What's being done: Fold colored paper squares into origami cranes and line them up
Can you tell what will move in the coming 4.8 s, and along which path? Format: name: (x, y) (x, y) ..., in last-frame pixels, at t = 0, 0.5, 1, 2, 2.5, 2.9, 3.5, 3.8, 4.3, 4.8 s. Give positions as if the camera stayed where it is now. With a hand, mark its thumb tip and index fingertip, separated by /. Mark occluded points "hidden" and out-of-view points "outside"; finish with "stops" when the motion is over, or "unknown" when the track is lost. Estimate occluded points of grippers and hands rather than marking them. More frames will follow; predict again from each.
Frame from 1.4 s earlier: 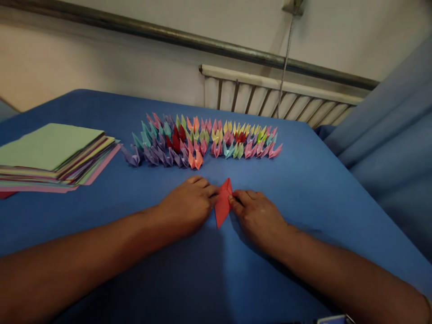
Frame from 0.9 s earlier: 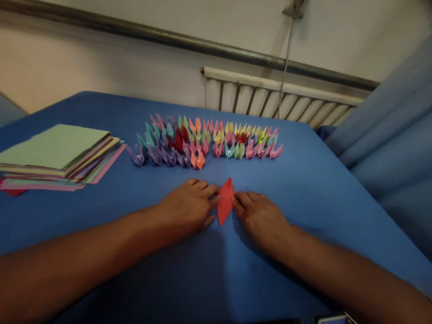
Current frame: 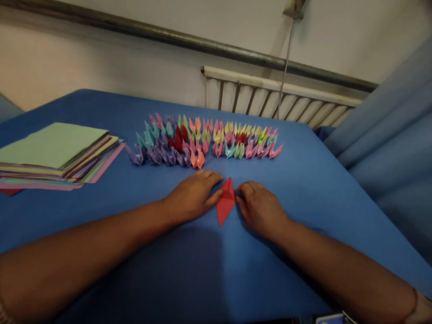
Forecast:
red folded origami paper: (226, 201) (225, 201) (225, 198) (236, 188) (226, 170) (224, 182) (222, 182) (222, 182) (218, 179) (220, 178)
left hand: (222, 193)/(226, 183) (224, 190)/(233, 181) (221, 196)/(236, 179) (235, 197)/(227, 197) (229, 182)/(223, 185) (224, 174)/(223, 178) (225, 176)/(227, 182) (226, 178)/(226, 178) (223, 175)/(222, 176) (222, 177)/(224, 173)
right hand: (239, 199)/(238, 197) (234, 201)/(228, 195) (236, 200)/(227, 202) (245, 181)/(239, 180) (227, 176)/(230, 177) (228, 178)/(228, 185) (231, 174)/(230, 185) (234, 173)/(235, 184) (225, 190)/(228, 182) (234, 175)/(234, 187)

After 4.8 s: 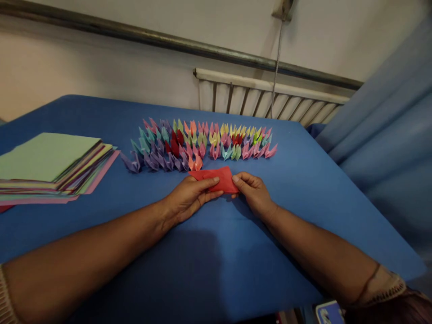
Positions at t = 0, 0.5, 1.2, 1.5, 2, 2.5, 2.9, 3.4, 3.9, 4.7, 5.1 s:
red folded origami paper: (219, 181) (220, 179) (218, 181) (218, 181) (217, 181) (217, 179) (217, 179) (218, 181) (224, 192) (216, 180) (221, 184)
left hand: (221, 180)/(223, 176) (219, 177)/(222, 174) (218, 177)/(221, 174) (216, 177)/(219, 174) (215, 177)/(219, 174) (215, 177)/(219, 173) (215, 176)/(220, 173) (218, 177)/(221, 176) (227, 186)/(229, 196) (219, 176)/(223, 183) (224, 184)/(225, 183)
right hand: (233, 177)/(233, 189) (233, 176)/(233, 188) (231, 176)/(230, 190) (230, 179)/(229, 191) (229, 182)/(225, 188) (231, 182)/(225, 188) (231, 182)/(226, 188) (227, 188)/(227, 183) (226, 191)/(224, 183) (224, 188)/(230, 179) (227, 185)/(231, 181)

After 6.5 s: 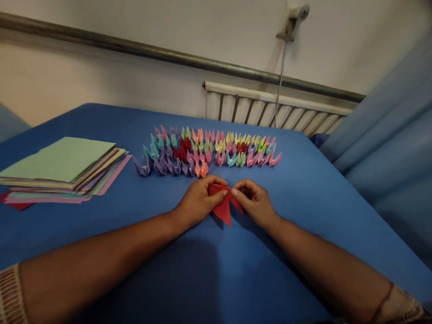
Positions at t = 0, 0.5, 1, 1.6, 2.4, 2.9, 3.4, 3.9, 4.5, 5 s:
red folded origami paper: (223, 200) (223, 195) (228, 204) (230, 192) (230, 187) (229, 185) (228, 189) (229, 184) (224, 192) (231, 200)
left hand: (229, 191)/(226, 185) (230, 190)/(226, 188) (236, 201)/(233, 187) (227, 180)/(228, 191) (223, 183)/(222, 179) (223, 181)/(220, 183) (228, 188)/(224, 188) (228, 185)/(225, 184) (223, 188)/(227, 176) (230, 205)/(232, 201)
right hand: (232, 192)/(234, 193) (228, 193)/(233, 198) (236, 187)/(238, 198) (236, 186)/(242, 191) (235, 186)/(234, 188) (235, 186)/(235, 190) (234, 188)/(235, 188) (244, 180)/(244, 184) (231, 194)/(238, 198) (243, 194)/(242, 191)

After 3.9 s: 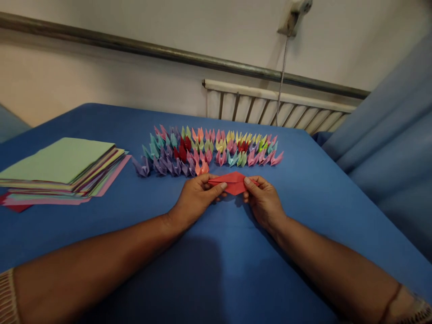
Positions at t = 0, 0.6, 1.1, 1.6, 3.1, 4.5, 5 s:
red folded origami paper: (230, 184) (225, 193) (232, 200) stops
left hand: (229, 185)/(226, 184) (224, 188)/(228, 175) (232, 205)/(233, 201) (232, 203)/(227, 203) (230, 201)/(225, 204) (230, 202)/(232, 200) (230, 202)/(232, 200)
right hand: (245, 180)/(246, 184) (232, 194)/(239, 198) (245, 194)/(244, 191) (256, 216)/(241, 210) (254, 226)/(245, 206) (245, 220)/(239, 199) (250, 220)/(252, 204)

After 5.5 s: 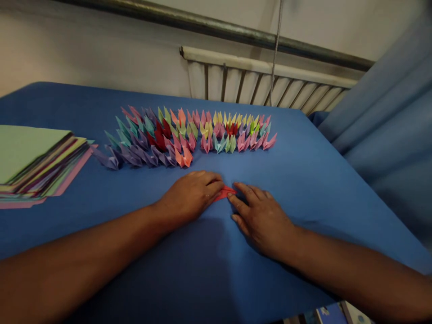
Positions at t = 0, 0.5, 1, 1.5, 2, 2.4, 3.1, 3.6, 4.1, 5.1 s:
red folded origami paper: (223, 193) (222, 192) (222, 192) (221, 191) (220, 192) (220, 191) (221, 191) (222, 191) (218, 192) (212, 186)
left hand: (222, 193)/(224, 187) (219, 192)/(218, 191) (217, 193)/(218, 192) (216, 194)/(219, 192) (217, 195)/(218, 192) (222, 197)/(222, 193) (220, 192)/(216, 196) (220, 193)/(216, 196) (220, 193)/(220, 187) (207, 198)/(212, 195)
right hand: (235, 215)/(228, 195) (234, 215)/(228, 196) (236, 214)/(231, 195) (238, 214)/(236, 193) (234, 210)/(229, 188) (243, 200)/(237, 189) (237, 213)/(228, 197) (237, 213)/(232, 194) (220, 224)/(222, 189) (218, 195)/(216, 185)

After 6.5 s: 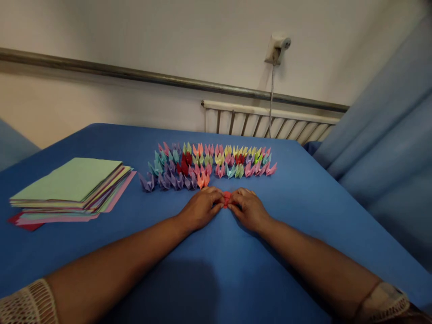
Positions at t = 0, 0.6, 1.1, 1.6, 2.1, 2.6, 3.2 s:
left hand: (223, 204)/(224, 206) (221, 201)/(221, 203) (219, 207)/(226, 205) (218, 209)/(222, 207) (225, 205)/(231, 197) stops
right hand: (230, 204)/(229, 205) (229, 210)/(223, 204) stops

